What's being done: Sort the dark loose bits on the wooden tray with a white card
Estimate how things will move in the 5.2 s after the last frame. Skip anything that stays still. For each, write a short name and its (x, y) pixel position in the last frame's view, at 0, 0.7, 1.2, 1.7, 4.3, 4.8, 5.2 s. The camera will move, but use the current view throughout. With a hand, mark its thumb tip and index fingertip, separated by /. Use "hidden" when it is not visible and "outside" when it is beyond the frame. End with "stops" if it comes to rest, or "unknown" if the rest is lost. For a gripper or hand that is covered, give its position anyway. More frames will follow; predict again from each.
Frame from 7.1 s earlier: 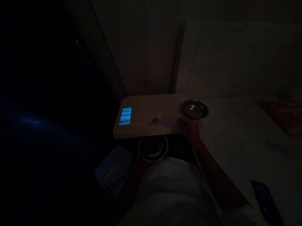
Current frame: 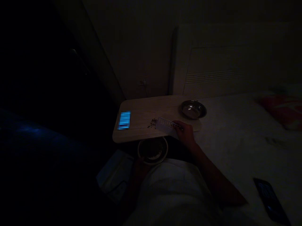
flat white card: (166, 126) (164, 126) (164, 126) (164, 127) (165, 130) (164, 132) (169, 126)
right hand: (175, 126)/(172, 122) (174, 126)/(172, 123) (174, 125)/(171, 122) (175, 126)/(172, 123) (178, 130)/(171, 128) (176, 133)/(169, 132) (180, 128)/(176, 124)

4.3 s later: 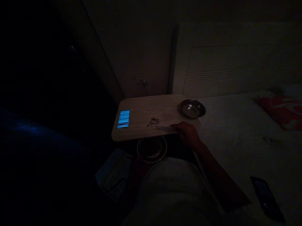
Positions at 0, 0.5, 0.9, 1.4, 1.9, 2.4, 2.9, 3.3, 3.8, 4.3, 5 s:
flat white card: (164, 129) (163, 131) (168, 125) (166, 129) (170, 125) (170, 125) (173, 120) (172, 119) (171, 121) (170, 121) (171, 123)
right hand: (177, 129)/(170, 127) (175, 132)/(168, 131) (180, 127)/(175, 123) (178, 131)/(173, 127) (178, 126)/(176, 122) (179, 123)/(177, 120) (182, 118)/(181, 115) (180, 118)/(179, 114) (179, 119)/(177, 116) (178, 119)/(176, 116) (178, 122)/(177, 118)

